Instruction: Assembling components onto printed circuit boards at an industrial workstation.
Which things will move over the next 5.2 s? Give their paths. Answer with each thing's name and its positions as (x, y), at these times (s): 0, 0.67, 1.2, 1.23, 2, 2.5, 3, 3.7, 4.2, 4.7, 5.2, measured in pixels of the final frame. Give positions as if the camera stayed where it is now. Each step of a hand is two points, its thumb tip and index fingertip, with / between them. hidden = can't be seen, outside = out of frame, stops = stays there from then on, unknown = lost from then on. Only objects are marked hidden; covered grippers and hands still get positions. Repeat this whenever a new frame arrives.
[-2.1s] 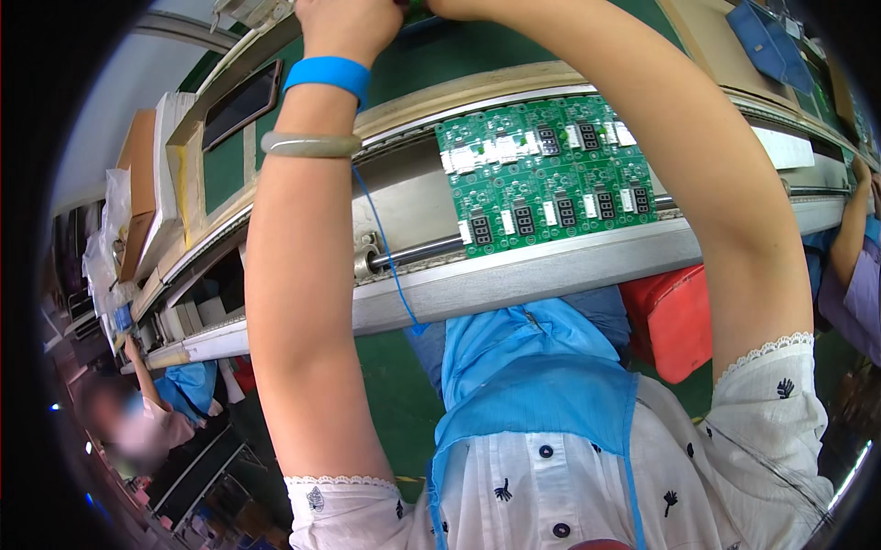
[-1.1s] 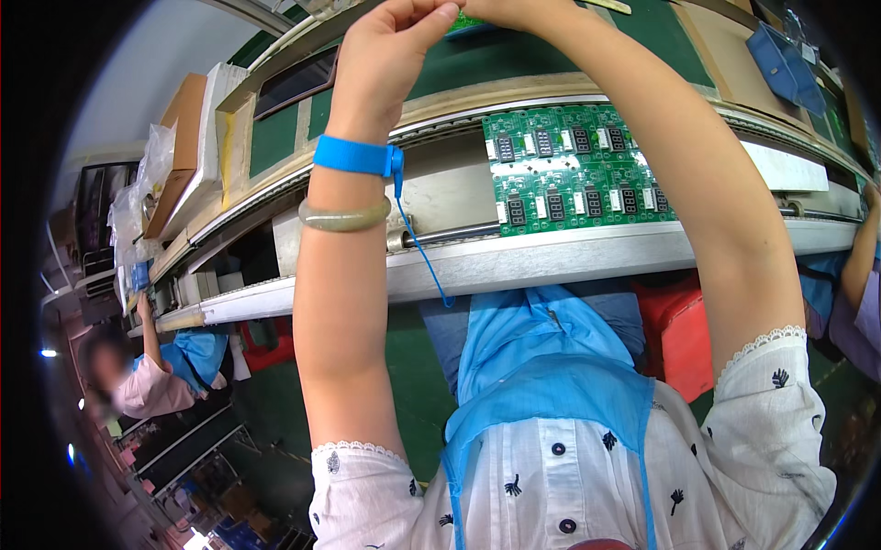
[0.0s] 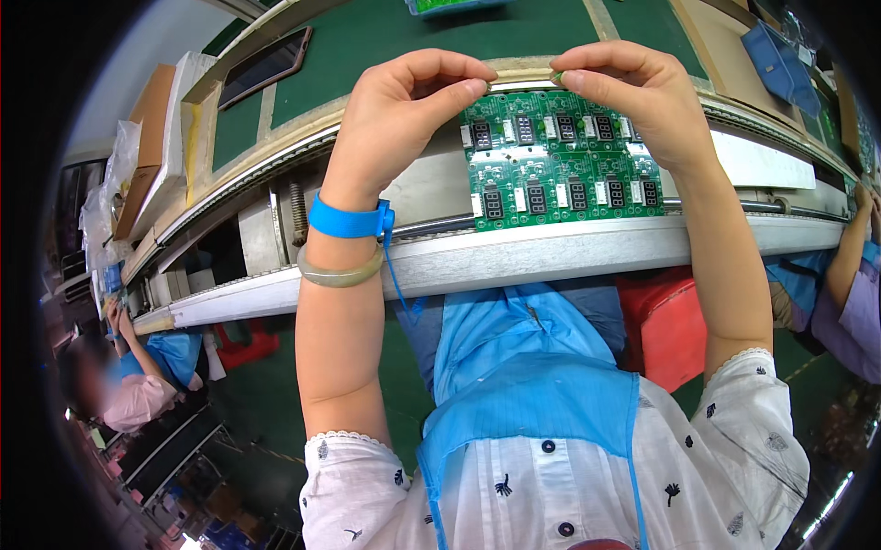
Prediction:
small green component: (556, 78) (561, 96) (564, 127) (563, 126) (567, 126) stops
small green component: (491, 82) (497, 95) (495, 102) (493, 102) (490, 101) (490, 106) (503, 127) (508, 131) stops
left hand: (480, 87)/(487, 72) (485, 99)/(489, 86) (487, 100)/(492, 96) (487, 101)/(492, 98) (482, 100)/(492, 94) (481, 102)/(491, 94) (493, 128)/(505, 113) (490, 133)/(516, 117) (491, 134)/(520, 120) (492, 137)/(514, 131) (495, 133)/(514, 133)
right hand: (574, 82)/(561, 68) (568, 105)/(564, 94) (562, 132)/(561, 120) (562, 133)/(561, 121) (559, 135)/(562, 125) (566, 120)/(565, 108) (587, 91)/(587, 80) (590, 89)/(595, 83) stops

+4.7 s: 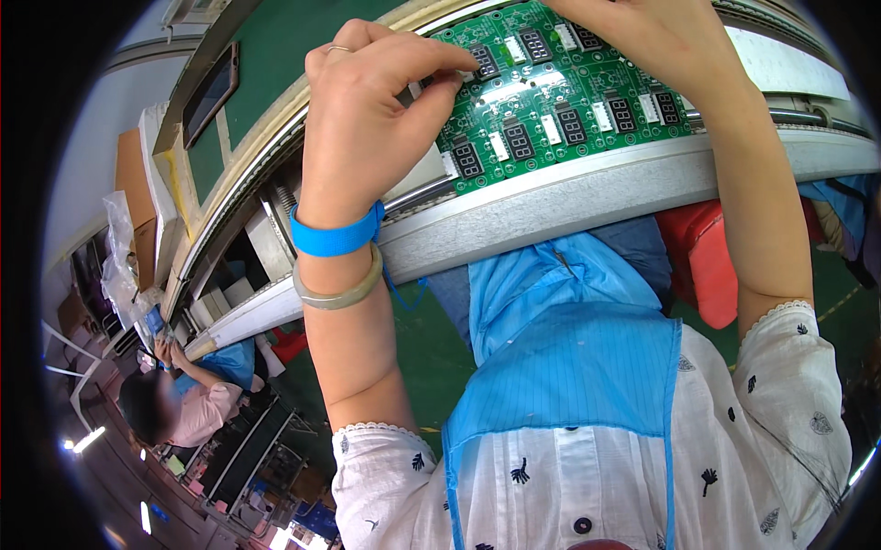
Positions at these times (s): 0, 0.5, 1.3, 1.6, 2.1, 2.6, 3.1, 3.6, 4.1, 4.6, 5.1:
small green component: hidden hidden hidden hidden hidden hidden hidden outside outside (589, 29) (611, 25)
small green component: hidden hidden hidden hidden hidden hidden hidden outside outside (501, 10) (500, 16)
left hand: (445, 82)/(467, 68) (446, 77)/(468, 69) outside outside outside outside outside outside (489, 0)/outside (490, 16)/outside (489, 27)/(493, 6)
right hand: outside outside outside outside outside outside (447, 47)/(433, 37) outside outside (610, 34)/(598, 16) (628, 29)/(620, 13)

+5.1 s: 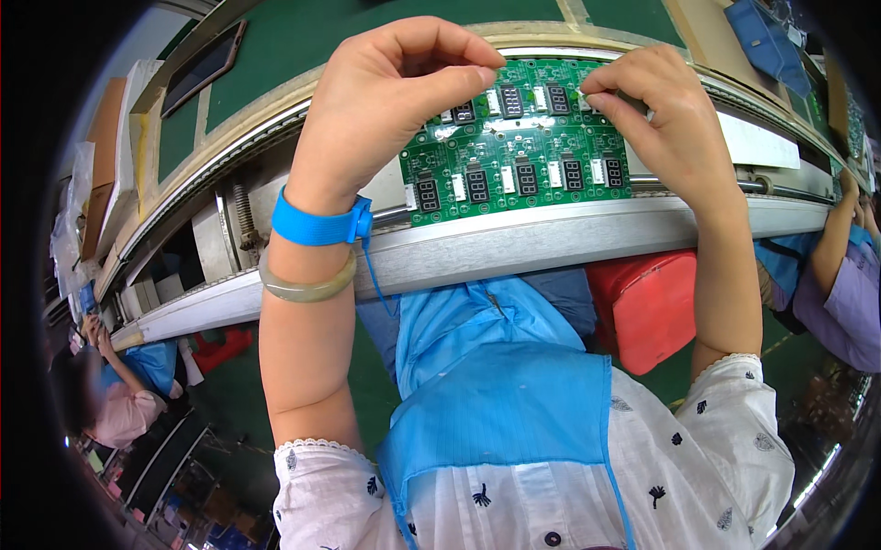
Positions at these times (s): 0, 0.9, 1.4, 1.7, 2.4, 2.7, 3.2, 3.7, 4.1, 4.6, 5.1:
small green component: (498, 73) (507, 70) (512, 73) (506, 72) (515, 99) (513, 103) (510, 106) (539, 108) stops
left hand: (485, 80)/(494, 61) (494, 79)/(487, 59) (494, 81)/(489, 64) (495, 80)/(492, 60) (509, 100)/(517, 85) (510, 105)/(524, 87) (513, 104)/(529, 87) (507, 86)/(519, 64) outside outside outside
right hand: (599, 101)/(596, 86) (592, 103)/(589, 94) (589, 103)/(591, 93) (588, 102)/(592, 93) (619, 59)/(620, 44) (625, 62)/(630, 57) (627, 65)/(631, 61) (629, 61)/(632, 56) outside outside outside

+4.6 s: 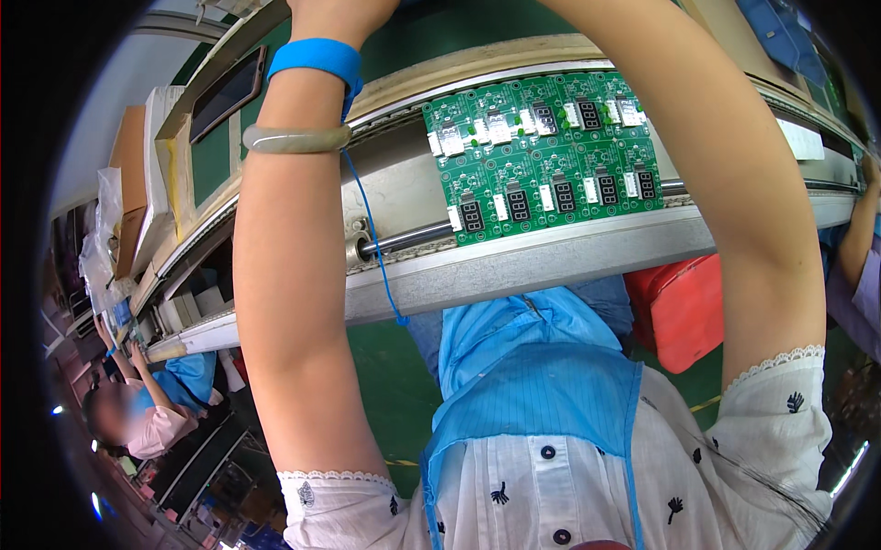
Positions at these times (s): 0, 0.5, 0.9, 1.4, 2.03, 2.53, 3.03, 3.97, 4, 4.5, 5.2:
small green component: hidden hidden hidden (661, 79) (655, 107) (642, 108) (643, 112) (669, 91) (672, 84) hidden hidden
small green component: hidden hidden hidden hidden hidden (451, 44) (452, 64) (445, 69) (445, 70) (423, 78) (433, 86)
left hand: outside outside outside outside outside (445, 51)/(439, 31) (440, 74)/(439, 56) (427, 87)/(427, 59) (426, 88)/(426, 61) (417, 86)/(419, 64) (427, 96)/(430, 74)
right hand: outside outside outside (672, 84)/(658, 64) (664, 112)/(654, 97) (650, 115)/(646, 99) (651, 117)/(650, 105) (667, 102)/(665, 86) (671, 91)/(669, 76) outside outside

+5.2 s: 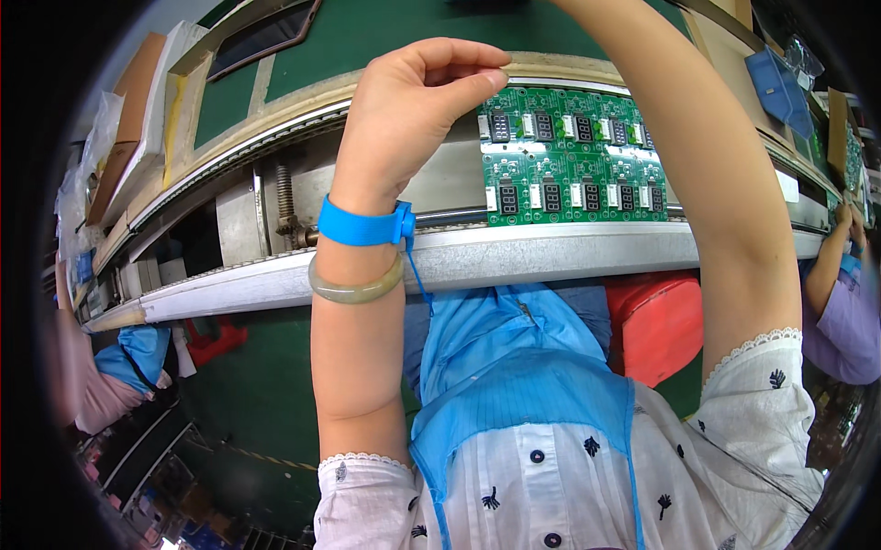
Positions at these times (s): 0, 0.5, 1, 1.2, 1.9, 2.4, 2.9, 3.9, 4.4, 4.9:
small green component: (505, 71) (517, 75) (523, 95) (519, 98) (523, 106) (525, 109) (526, 108) (525, 110) (527, 114) (523, 118)
small green component: hidden hidden (557, 34) (578, 77) (572, 127) (565, 136) stops
left hand: (500, 78)/(502, 61) (502, 80)/(508, 65) (512, 102)/(520, 82) (512, 105)/(517, 83) (512, 112)/(516, 94) (515, 108)/(520, 97) (516, 111)/(522, 101) (517, 112)/(522, 102) (515, 121)/(525, 102) (509, 124)/(519, 106)
right hand: outside outside (568, 35)/(555, 24) (591, 82)/(579, 64) (585, 129)/(583, 119) (585, 144)/(579, 133) (588, 139)/(582, 130) (584, 138)/(580, 130) (577, 142)/(579, 131) (576, 142)/(579, 133)

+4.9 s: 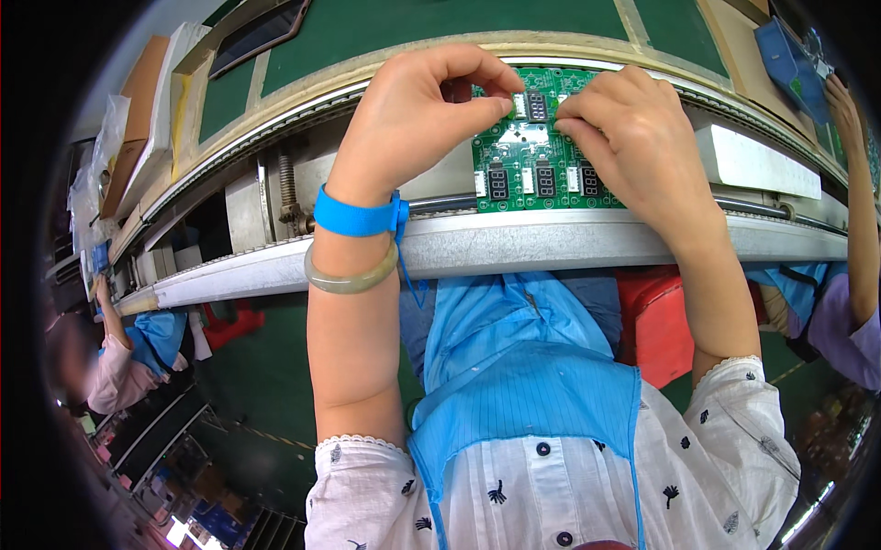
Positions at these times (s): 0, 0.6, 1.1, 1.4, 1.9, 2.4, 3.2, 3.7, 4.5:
small green component: (512, 102) (512, 122) (516, 126) (519, 124) hidden hidden hidden hidden hidden
left hand: (497, 109)/(507, 90) (497, 127)/(507, 109) (499, 127)/(517, 114) (501, 127)/(523, 116) (503, 129)/(515, 117) (477, 63)/(482, 47) outside outside (599, 105)/(603, 92)
right hand: (570, 124)/(573, 115) (604, 93)/(610, 81) (613, 92)/(618, 80) (633, 103)/(631, 85) (599, 92)/(604, 81) (549, 3)/(554, 4) outside outside (657, 118)/(643, 100)

